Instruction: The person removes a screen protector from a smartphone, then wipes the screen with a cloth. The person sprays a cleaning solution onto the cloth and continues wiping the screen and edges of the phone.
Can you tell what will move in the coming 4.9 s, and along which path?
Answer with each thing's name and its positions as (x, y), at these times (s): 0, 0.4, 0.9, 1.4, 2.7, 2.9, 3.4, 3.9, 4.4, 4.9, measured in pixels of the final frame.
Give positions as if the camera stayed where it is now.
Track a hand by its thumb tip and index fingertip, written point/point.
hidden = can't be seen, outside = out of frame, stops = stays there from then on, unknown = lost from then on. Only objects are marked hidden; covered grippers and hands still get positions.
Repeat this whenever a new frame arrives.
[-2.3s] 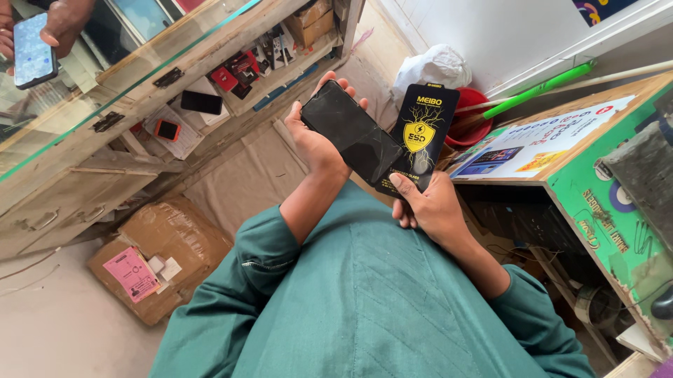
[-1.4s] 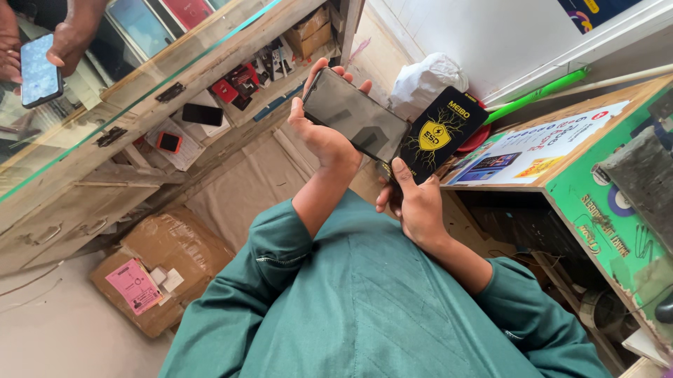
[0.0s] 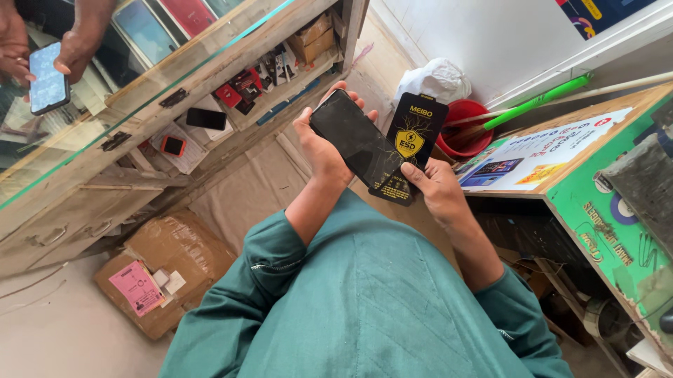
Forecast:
black smartphone: (352, 136) (364, 161) (367, 179) (364, 184) (340, 161) (337, 158) (343, 155) (346, 161) (357, 181) (360, 186)
black and yellow MEIBO screen protector pack: (408, 147) (397, 161) (389, 169) (375, 173) (371, 160) (371, 158) (377, 156) (390, 145) (503, 119) (465, 126)
clear black-edged screen protector: (352, 136) (364, 161) (367, 179) (364, 184) (340, 161) (337, 159) (345, 154) (355, 148) (464, 115) (439, 133)
left hand: (308, 110)/(341, 85) (325, 123)/(362, 107) (336, 134)/(374, 127) (329, 140)/(364, 141) (300, 139)/(330, 114) (297, 138)/(327, 111) (300, 134)/(328, 108) (304, 136)/(336, 113) (319, 138)/(358, 126) (335, 124)/(389, 131)
right hand: (404, 164)/(393, 167) (405, 159)/(401, 177) (393, 161)/(391, 181) (377, 165)/(373, 186) (388, 172)/(394, 191) (388, 196)/(385, 209) (376, 202)/(373, 212) (393, 190)/(386, 197) (469, 170)/(465, 173) (463, 174)/(462, 177)

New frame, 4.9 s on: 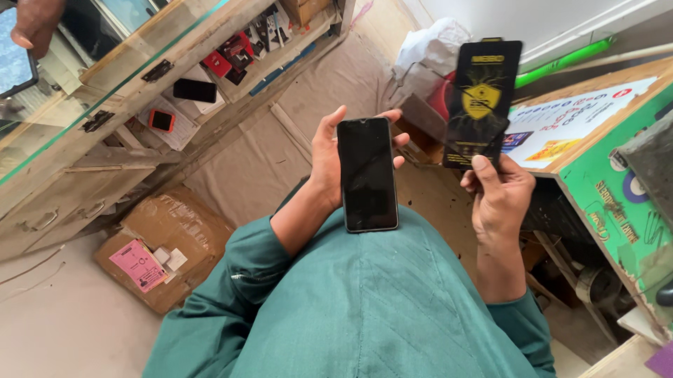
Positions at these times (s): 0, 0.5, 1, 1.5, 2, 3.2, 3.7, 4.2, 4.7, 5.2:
black smartphone: (368, 174) (347, 166) (333, 169) (408, 177) (480, 176) (486, 149) (507, 152) (375, 136) (425, 144) (510, 197)
black and yellow MEIBO screen protector pack: (481, 104) (426, 123) (529, 149) (632, 213) (633, 219) (633, 219) (633, 219) (633, 219) (633, 219) (643, 211)
clear black-edged screen protector: (454, 113) (412, 119) (394, 121) (480, 141) (534, 147) hidden hidden hidden hidden hidden
left hand: (341, 106)/(401, 113) (325, 98)/(388, 106) (321, 100)/(379, 115) (415, 109)/(463, 130) (493, 111)/(533, 127) (468, 93)/(518, 94) (487, 99)/(538, 95) (328, 105)/(391, 89) (401, 99)/(457, 110) (511, 154)/(546, 169)
right hand: (478, 159)/(477, 161) (451, 151)/(444, 162) (511, 168)/(504, 175) (667, 216)/outside (559, 149)/(542, 142) (548, 142)/(533, 146) (563, 142)/(488, 150) (416, 132)/(399, 136) (443, 189)/(469, 157) (599, 222)/(670, 214)

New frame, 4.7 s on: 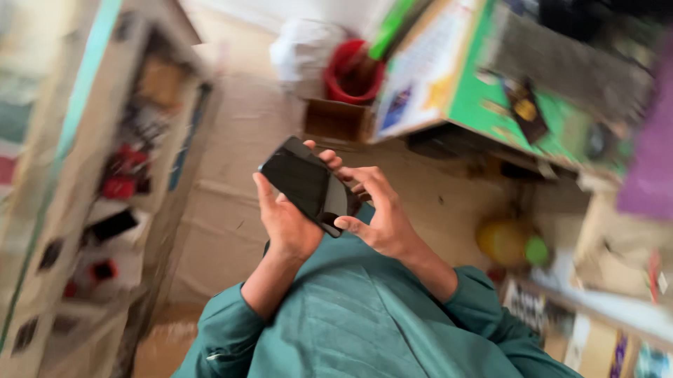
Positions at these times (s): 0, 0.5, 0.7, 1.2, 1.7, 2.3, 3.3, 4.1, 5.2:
black smartphone: (307, 186) (416, 173) (438, 167) (483, 141) (502, 134) (515, 115) stops
black and yellow MEIBO screen protector pack: (526, 110) (529, 104) (522, 113) (587, 117) (597, 116) (597, 116) (571, 121) (555, 117) (555, 117)
left hand: (252, 173)/(310, 144) (381, 148)/(422, 135) (410, 141)/(441, 131) (457, 114)/(484, 109) (466, 112)/(488, 111) (484, 136)/(487, 85) (476, 131)/(483, 87) (476, 130)/(486, 80) (508, 168)/(500, 163)
right hand: (342, 218)/(349, 174) (502, 136)/(546, 98) (509, 146)/(534, 105) (590, 131)/(595, 116) (513, 161)/(537, 116) (519, 129)/(545, 78) (565, 124)/(581, 104) (501, 206)/(488, 209) (529, 175)/(520, 173)

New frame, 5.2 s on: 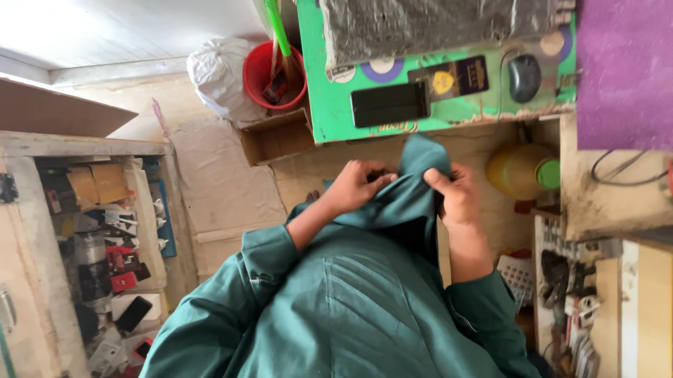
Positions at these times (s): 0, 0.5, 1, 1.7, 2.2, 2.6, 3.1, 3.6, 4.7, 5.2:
left hand: (399, 175)/(394, 169) (372, 135)/(357, 88) (369, 135)/(355, 87) (367, 132)/(357, 86) (363, 129)/(357, 85) (364, 133)/(356, 85) (361, 129)/(357, 85) (364, 132)/(357, 84) (371, 132)/(364, 78) (370, 131)/(362, 79)
right hand: (428, 172)/(422, 169) (438, 107)/(435, 107) (391, 101)/(392, 96) (366, 107)/(364, 98) (358, 119)/(358, 115) (366, 122)/(364, 118) (367, 126)/(363, 122) (372, 130)/(367, 125) (392, 97)/(393, 92) (427, 90)/(431, 90)

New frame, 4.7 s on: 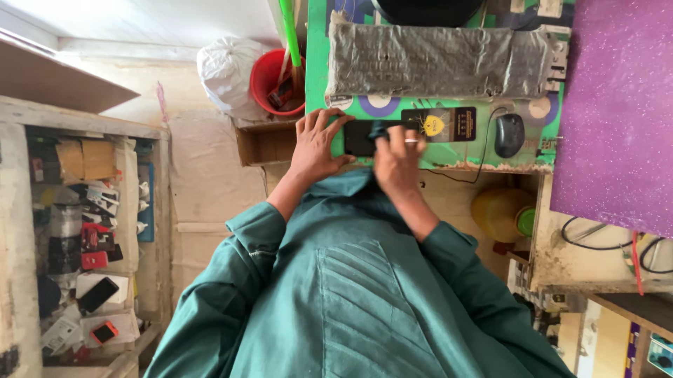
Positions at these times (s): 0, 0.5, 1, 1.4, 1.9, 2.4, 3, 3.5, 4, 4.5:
left hand: (358, 161)/(358, 111) (357, 161)/(356, 111) (361, 171)/(366, 135) (441, 272)/(455, 247) (502, 356)/(496, 341) outside/(539, 368) outside/(602, 377) outside (555, 328)/(540, 335) (475, 277)/(460, 288)
right hand: (381, 135)/(383, 130) (415, 134)/(418, 135) (472, 203)/(466, 187) (447, 271)/(446, 263) (528, 362)/(521, 362) outside outside outside (629, 317)/(639, 312) (587, 271)/(623, 308)

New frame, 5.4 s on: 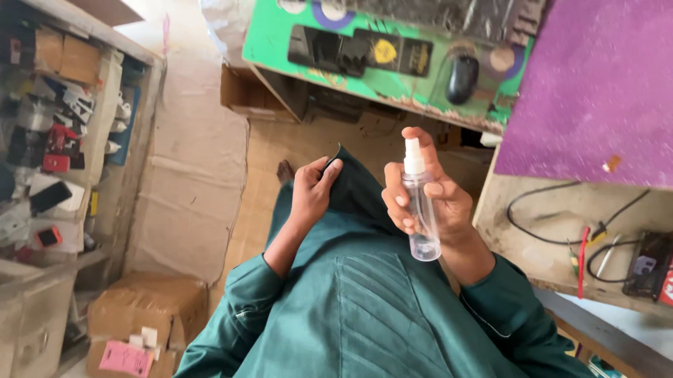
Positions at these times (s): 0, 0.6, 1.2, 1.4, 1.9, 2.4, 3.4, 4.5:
small clear spray bottle: (421, 204) (294, 109) (288, 42) (291, 40) (274, 40) (309, 57) (598, 257) (610, 238)
left hand: (343, 153)/(331, 174) (244, 77)/(239, 98) (237, 39)/(229, 64) (235, 40)/(227, 64) (237, 49)/(230, 71) (238, 67)/(229, 88) (344, 159)/(327, 166) (391, 195)/(381, 192)
right hand: (431, 186)/(405, 130) (325, 93)/(338, 65) (299, 47)/(315, 13) (305, 38)/(323, 7) (283, 33)/(303, 3) (316, 47)/(342, 13) (580, 228)/outside (531, 223)/(572, 221)

